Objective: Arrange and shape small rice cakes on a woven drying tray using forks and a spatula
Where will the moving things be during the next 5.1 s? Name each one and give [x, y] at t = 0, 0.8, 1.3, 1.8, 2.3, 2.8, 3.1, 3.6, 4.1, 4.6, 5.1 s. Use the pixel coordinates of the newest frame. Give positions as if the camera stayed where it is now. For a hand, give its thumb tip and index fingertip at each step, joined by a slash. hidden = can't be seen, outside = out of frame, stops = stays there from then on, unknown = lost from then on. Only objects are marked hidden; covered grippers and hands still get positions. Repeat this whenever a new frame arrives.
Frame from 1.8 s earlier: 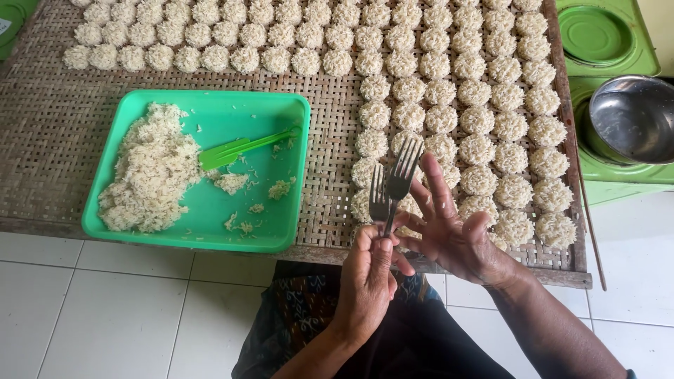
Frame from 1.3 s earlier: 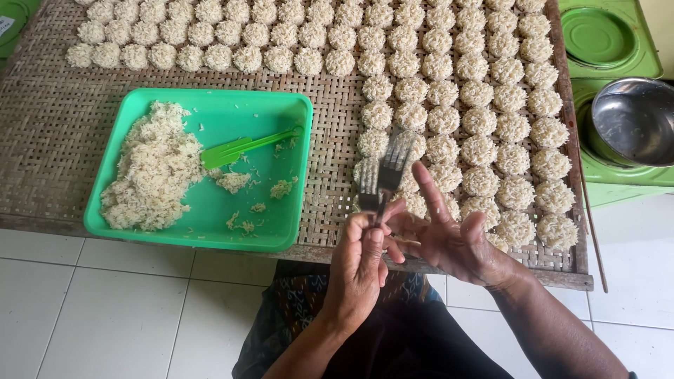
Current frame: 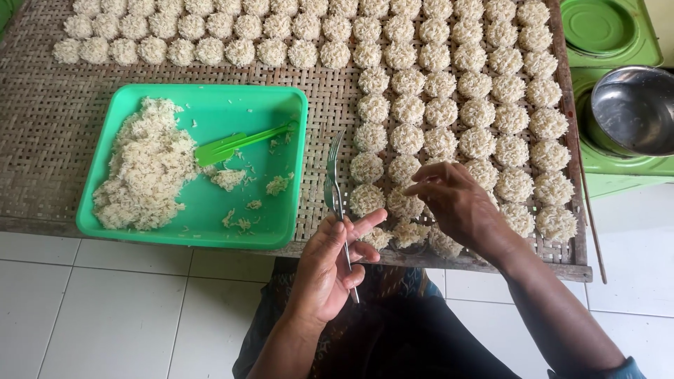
metal fork: [335, 187] [329, 190] [328, 301] [328, 217] [352, 223] [363, 251] [367, 263] [373, 266] [380, 268] [383, 266] [384, 256]
metal fork: [335, 211] [326, 211] [302, 305] [337, 251] [350, 269] [509, 255] [475, 251] [469, 251] [440, 264] [454, 259] [447, 251]
left hand: [337, 227]/[348, 233] [333, 233]/[342, 234] [294, 321]/[302, 326] [344, 275]/[346, 266] [360, 285]/[367, 277] [330, 276]/[335, 266] [336, 289]/[347, 265] [348, 286]/[354, 270] [355, 287]/[359, 273] [359, 284]/[363, 270] [361, 275]/[365, 262]
right hand: [417, 199]/[409, 196] [422, 192]/[415, 191] [442, 196]/[442, 194] [365, 317]/[348, 309] [373, 336]/[370, 334] [581, 277]/[617, 265] [504, 271]/[525, 267] [504, 276]/[514, 273] [463, 288]/[480, 285] [483, 280]/[499, 281] [477, 273]/[491, 274]

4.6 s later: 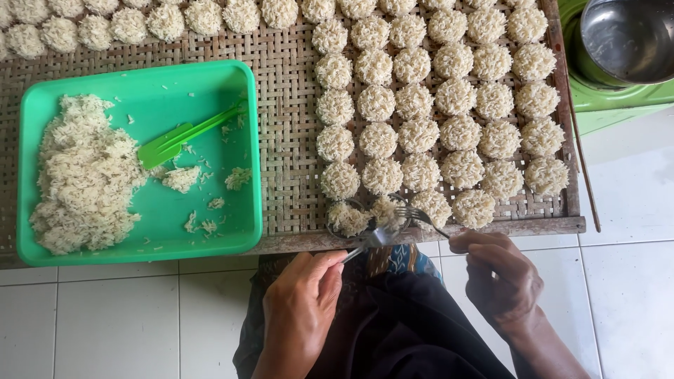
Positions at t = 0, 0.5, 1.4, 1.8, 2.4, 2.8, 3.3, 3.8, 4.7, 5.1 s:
metal fork: [361, 248] [361, 237] [348, 236] [349, 236] [340, 248] [346, 251] [327, 250] [324, 248] [348, 242] [358, 250]
metal fork: [437, 230] [429, 223] [427, 217] [428, 215] [427, 231] [423, 236] [418, 214] [431, 225] [429, 211] [442, 218]
left hand: [337, 272]/[340, 257] [339, 261]/[341, 248] [325, 263]/[326, 249] [326, 262]/[328, 247] [317, 272]/[318, 259] [322, 275]/[323, 262] [302, 279]/[304, 262] [299, 277]/[301, 261] [326, 268]/[327, 254] [333, 273]/[335, 260]
right hand: [470, 248]/[487, 249] [463, 242]/[477, 244] [468, 237]/[477, 241] [464, 233]/[473, 235] [478, 249]/[487, 249] [457, 256]/[467, 254] [449, 231]/[460, 227] [470, 233]/[482, 229] [465, 220]/[477, 219] [474, 230]/[490, 227]

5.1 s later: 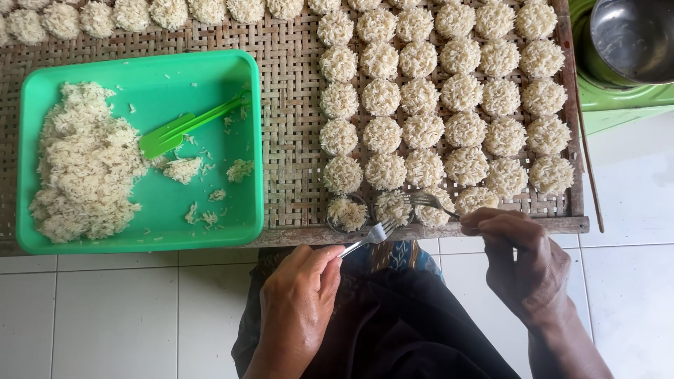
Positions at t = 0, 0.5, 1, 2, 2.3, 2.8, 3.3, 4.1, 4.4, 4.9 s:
metal fork: [361, 242] [362, 241] [358, 237] [354, 246] [355, 246] [349, 239] [354, 241] [360, 237] [355, 234] [349, 231]
metal fork: [448, 212] [439, 222] [443, 227] [436, 219] [430, 227] [425, 226] [418, 220] [451, 219] [442, 224] [425, 213]
right hand: [481, 224]/[497, 221] [475, 242]/[486, 239] [478, 245]/[489, 241] [468, 237]/[478, 234] [460, 244]/[470, 242] [456, 246]/[466, 242] [442, 246]/[454, 239] [489, 238]/[503, 237] [475, 244]/[488, 242] [455, 237]/[469, 237]

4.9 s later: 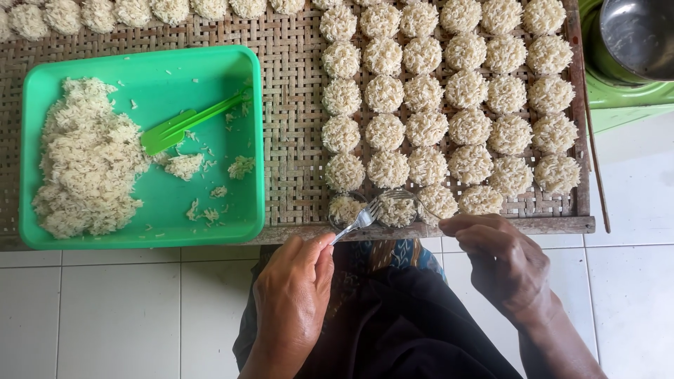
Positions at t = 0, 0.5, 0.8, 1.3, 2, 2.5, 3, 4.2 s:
metal fork: [351, 227] [357, 225] [356, 237] [367, 243] [345, 235] [350, 233] [328, 232] [299, 243]
metal fork: [428, 211] [430, 208] [447, 212] [450, 219] [431, 218] [430, 213] [433, 199] [384, 210]
left hand: [328, 252]/[328, 240] [332, 250]/[333, 238] [331, 260]/[333, 246] [339, 267]/[342, 253] [318, 261]/[319, 246] [325, 260]/[326, 246] [303, 259]/[304, 243] [274, 273]/[275, 258]
right hand: [458, 235]/[473, 235] [460, 231]/[471, 230] [483, 230]/[496, 229] [490, 237]/[504, 236] [467, 233]/[482, 228] [463, 224]/[474, 220] [481, 227]/[494, 224] [426, 216]/[433, 214]

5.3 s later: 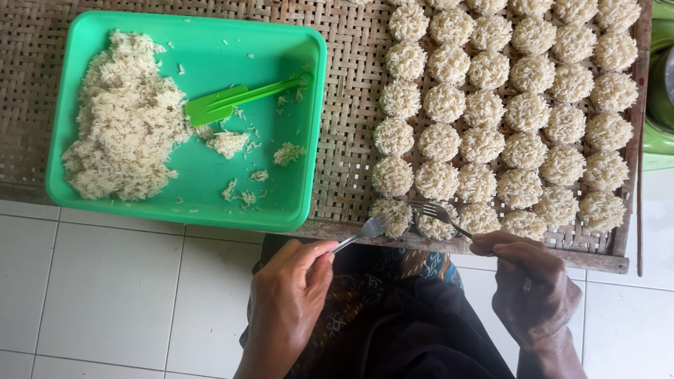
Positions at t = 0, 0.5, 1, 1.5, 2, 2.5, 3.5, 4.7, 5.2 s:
metal fork: [356, 237] [366, 238] [355, 235] [350, 234] [344, 231] [344, 229] [344, 243] [335, 246] [351, 248]
metal fork: [456, 226] [438, 231] [445, 216] [441, 216] [437, 215] [425, 214] [434, 217] [418, 225] [449, 230]
left hand: [326, 262]/[331, 245] [336, 262]/[340, 247] [326, 261]/[329, 242] [320, 260]/[324, 242] [317, 256]/[320, 240] [316, 258]/[319, 240] [315, 268]/[319, 253] [304, 273]/[308, 257] [317, 275]/[321, 259]
right hand: [497, 250]/[511, 249] [477, 257]/[488, 252] [485, 236]/[497, 236] [482, 234]/[495, 233] [480, 231]/[490, 232] [467, 234]/[478, 234] [481, 231]/[493, 231] [460, 249]/[473, 251] [516, 243]/[523, 239]

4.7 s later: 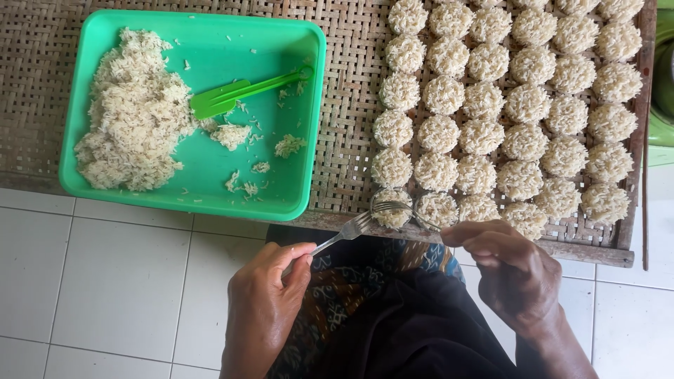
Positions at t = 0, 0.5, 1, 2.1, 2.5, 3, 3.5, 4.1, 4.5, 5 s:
metal fork: [337, 238] [353, 240] [352, 241] [349, 231] [346, 232] [339, 239] [347, 240] [356, 245] [369, 241] [353, 233]
metal fork: [420, 218] [452, 224] [442, 198] [427, 213] [438, 236] [419, 223] [421, 226] [437, 235] [439, 235] [442, 216]
left hand: [306, 264]/[310, 249] [319, 266]/[323, 251] [322, 266]/[326, 252] [320, 255]/[324, 239] [315, 255]/[319, 238] [306, 266]/[311, 250] [315, 266]/[320, 251] [325, 269]/[329, 255] [338, 263]/[342, 249] [324, 260]/[328, 245]
right hand: [463, 243]/[475, 244] [520, 237]/[527, 233] [502, 206]/[509, 201] [458, 233]/[472, 228] [488, 257]/[500, 257] [452, 242]/[465, 238] [452, 250]/[466, 243] [475, 256]/[488, 253] [467, 256]/[480, 250] [475, 235]/[486, 239]

